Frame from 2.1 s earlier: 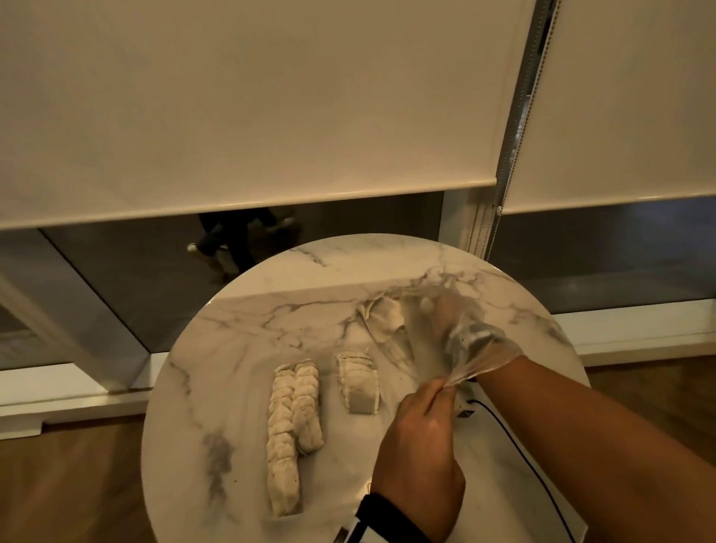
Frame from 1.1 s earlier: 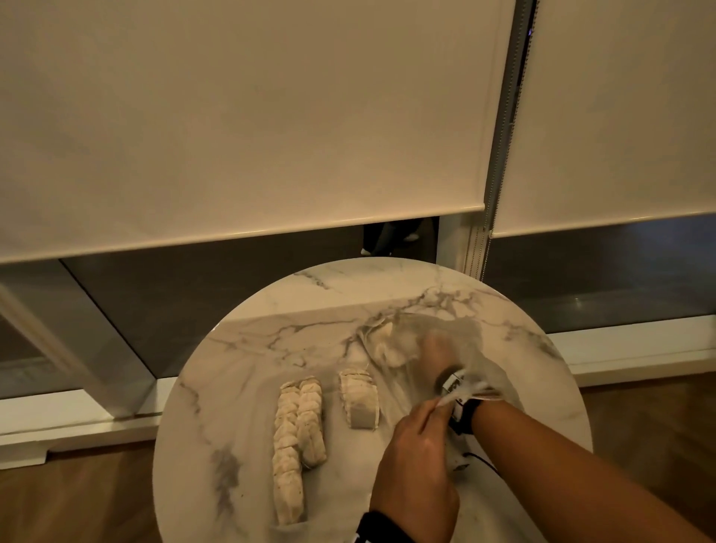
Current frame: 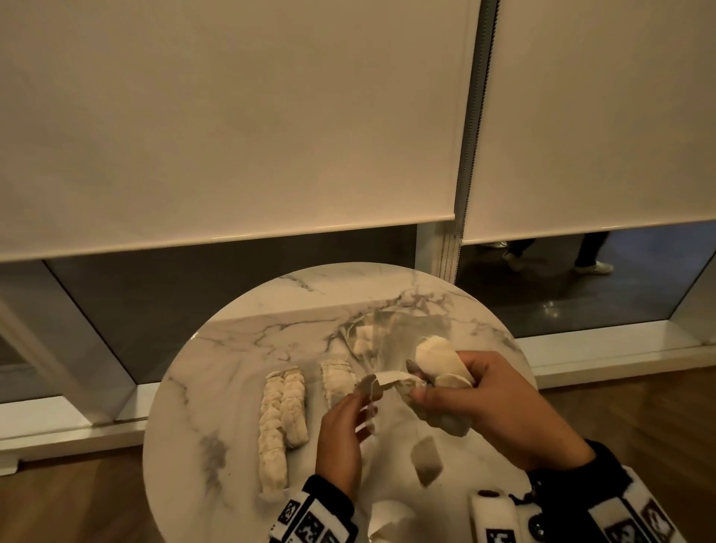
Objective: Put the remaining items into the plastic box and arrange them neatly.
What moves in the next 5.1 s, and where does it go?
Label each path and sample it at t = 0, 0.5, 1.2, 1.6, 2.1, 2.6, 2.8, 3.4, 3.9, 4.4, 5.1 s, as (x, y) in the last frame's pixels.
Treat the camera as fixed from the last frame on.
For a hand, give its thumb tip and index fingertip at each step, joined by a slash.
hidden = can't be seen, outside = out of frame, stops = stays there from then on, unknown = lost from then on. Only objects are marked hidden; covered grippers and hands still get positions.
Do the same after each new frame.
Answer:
white tea bag: hidden hidden hidden hidden (313, 485) (322, 492) (310, 493) (299, 474) (318, 450) (333, 432) (296, 430)
white tea bag: (425, 460) (359, 514) hidden hidden (376, 497) stops
white tea bag: hidden (353, 375) (357, 456) stops
left hand: (356, 393)/(382, 392) (322, 386)/(366, 412) (335, 422)/(342, 428) (331, 415)/(349, 409) (328, 392)/(338, 382) (337, 393)/(345, 384) (327, 394)/(335, 387) (321, 398)/(329, 387) (324, 381)/(332, 371) (323, 407)/(317, 398) (296, 418)/(292, 414)
right hand: (414, 393)/(413, 390) (366, 393)/(367, 380) (384, 426)/(380, 415) (392, 428)/(391, 419) (394, 426)/(392, 412) (337, 420)/(333, 423) (356, 410)/(350, 418) (369, 392)/(365, 397) (315, 452)/(315, 420) (327, 441)/(322, 450) (377, 417)/(376, 409)

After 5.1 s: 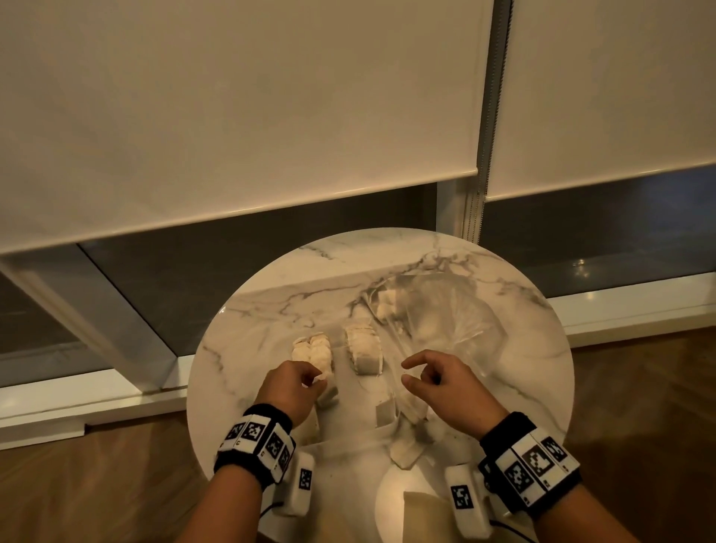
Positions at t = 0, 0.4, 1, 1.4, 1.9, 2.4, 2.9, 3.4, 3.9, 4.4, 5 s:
white tea bag: hidden hidden (439, 411) (384, 411) (369, 397) (320, 392) (323, 398) stops
left hand: (324, 379)/(321, 376) (320, 386)/(319, 377) (321, 373)/(321, 353) (418, 426)/(407, 388) (384, 406)/(377, 391) (333, 406)/(315, 379) (326, 428)/(289, 388) (324, 427)/(291, 389) (325, 428)/(288, 388) (332, 404)/(323, 386) (354, 428)/(357, 422)
right hand: (404, 375)/(402, 368) (406, 373)/(404, 366) (414, 357)/(391, 348) (394, 336)/(382, 321) (389, 344)/(391, 324) (339, 380)/(342, 389) (336, 402)/(331, 394) (329, 397)/(331, 388) (325, 397)/(317, 391) (425, 373)/(416, 367) (441, 434)/(444, 407)

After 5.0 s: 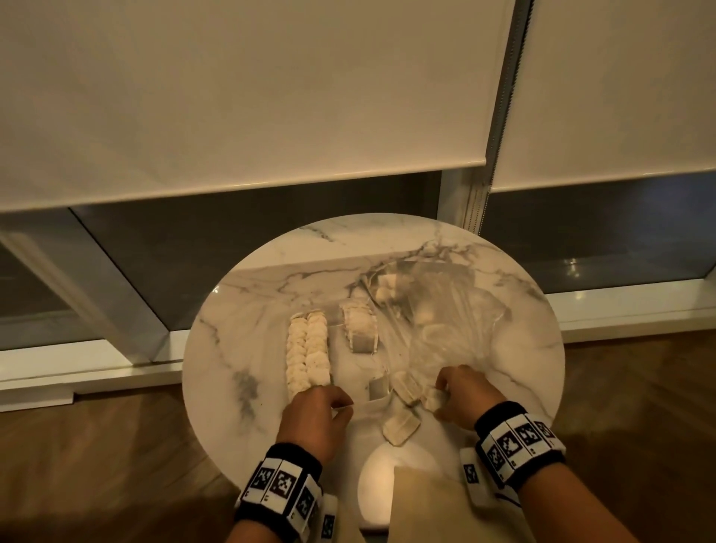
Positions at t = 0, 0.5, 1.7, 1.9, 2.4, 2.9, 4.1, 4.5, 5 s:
white tea bag: (436, 400) (412, 361) (353, 365) (340, 367) (320, 384) stops
left hand: (351, 404)/(353, 399) (364, 372)/(366, 369) (316, 386)/(307, 370) (317, 403)/(295, 374) (316, 403)/(290, 373) (316, 406)/(291, 374) (322, 397)/(321, 393) (325, 399)/(316, 391) (347, 397)/(345, 396)
right hand: (434, 415)/(438, 389) (405, 379)/(411, 359) (355, 346)/(357, 352) (343, 353)/(342, 359) (332, 378)/(329, 378) (331, 380)/(328, 376) (330, 389)/(320, 385) (399, 347)/(385, 345) (397, 389)/(409, 376)

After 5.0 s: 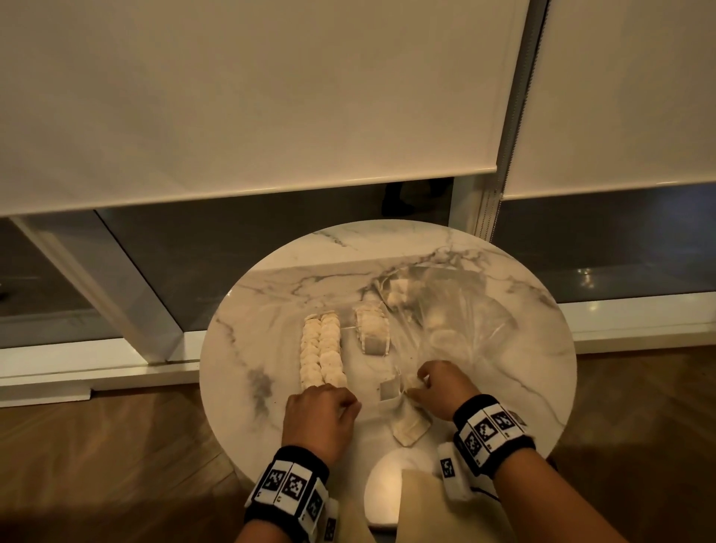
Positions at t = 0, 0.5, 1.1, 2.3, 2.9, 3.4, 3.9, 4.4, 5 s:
white tea bag: (412, 387) (417, 394) (363, 371) (337, 393) (336, 386) (336, 386) (336, 386) (336, 386) hidden
white tea bag: (409, 427) (409, 427) (409, 427) (409, 427) (409, 427) (408, 433) (416, 426) (374, 368) (344, 384)
left hand: (359, 396)/(357, 395) (359, 395)/(357, 394) (325, 389)/(319, 371) (318, 397)/(318, 387) (335, 399)/(335, 405) (335, 400)/(335, 403) (343, 395)/(339, 398) (362, 391)/(343, 421) (318, 395)/(315, 377)
right hand: (407, 391)/(419, 379) (412, 384)/(416, 386) (367, 353)/(363, 351) (360, 374)/(348, 372) (394, 349)/(385, 346) (409, 430)/(414, 404) (425, 424)/(424, 416) (377, 372)/(373, 367) (345, 379)/(346, 375)

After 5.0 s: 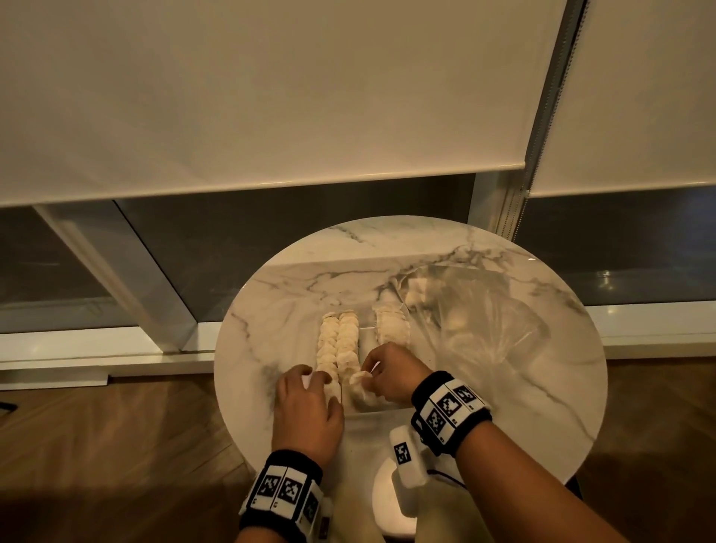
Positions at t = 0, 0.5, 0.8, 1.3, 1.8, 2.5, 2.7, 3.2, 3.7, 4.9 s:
white tea bag: (362, 387) (350, 399) (350, 400) (348, 397) stops
white tea bag: (408, 394) (408, 394) (408, 394) (408, 394) (408, 394) (399, 394) (394, 396) (393, 397) (382, 360) (385, 359)
left hand: (335, 397)/(331, 377) (325, 396)/(317, 369) (324, 394)/(317, 367) (325, 395)/(317, 368) (331, 395)/(317, 369) (350, 394)/(336, 373) (349, 393)/(328, 368) (348, 392)/(320, 365) (361, 352)/(361, 349) (338, 393)/(318, 364)
right hand: (363, 381)/(363, 377) (358, 404)/(359, 393) (352, 396)/(368, 372) (363, 385)/(367, 382) (406, 347)/(405, 343) (395, 382)/(407, 351) (389, 393)/(407, 361) (394, 391)/(405, 375) (379, 347)/(389, 351) (388, 345)/(387, 341)

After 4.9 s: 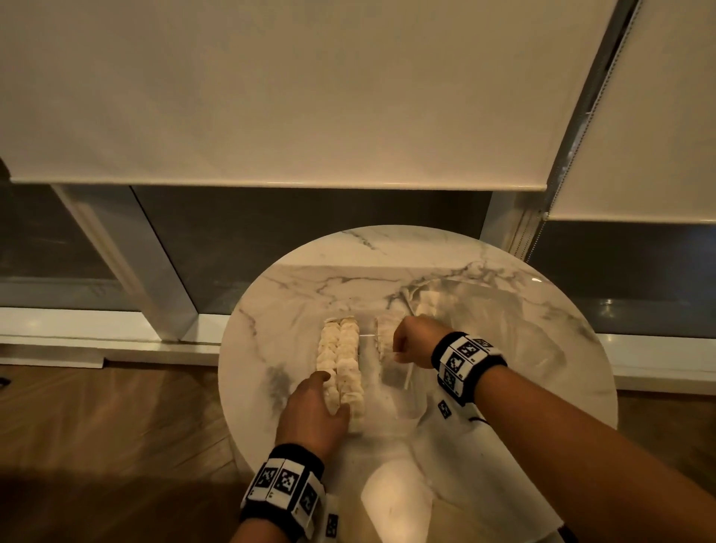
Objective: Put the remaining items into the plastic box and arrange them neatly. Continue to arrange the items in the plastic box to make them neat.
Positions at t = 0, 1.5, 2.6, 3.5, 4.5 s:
clear plastic bag: (492, 322) (492, 322) (494, 334) (489, 323) (473, 313)
left hand: (345, 401)/(326, 370) (348, 401)/(329, 371) (487, 412)/(491, 395) (434, 376)/(453, 326) (450, 411)/(490, 331)
right hand: (398, 357)/(397, 353) (392, 374)/(402, 377) (538, 401)/(512, 380) (502, 383)/(526, 352) (480, 348)/(478, 338)

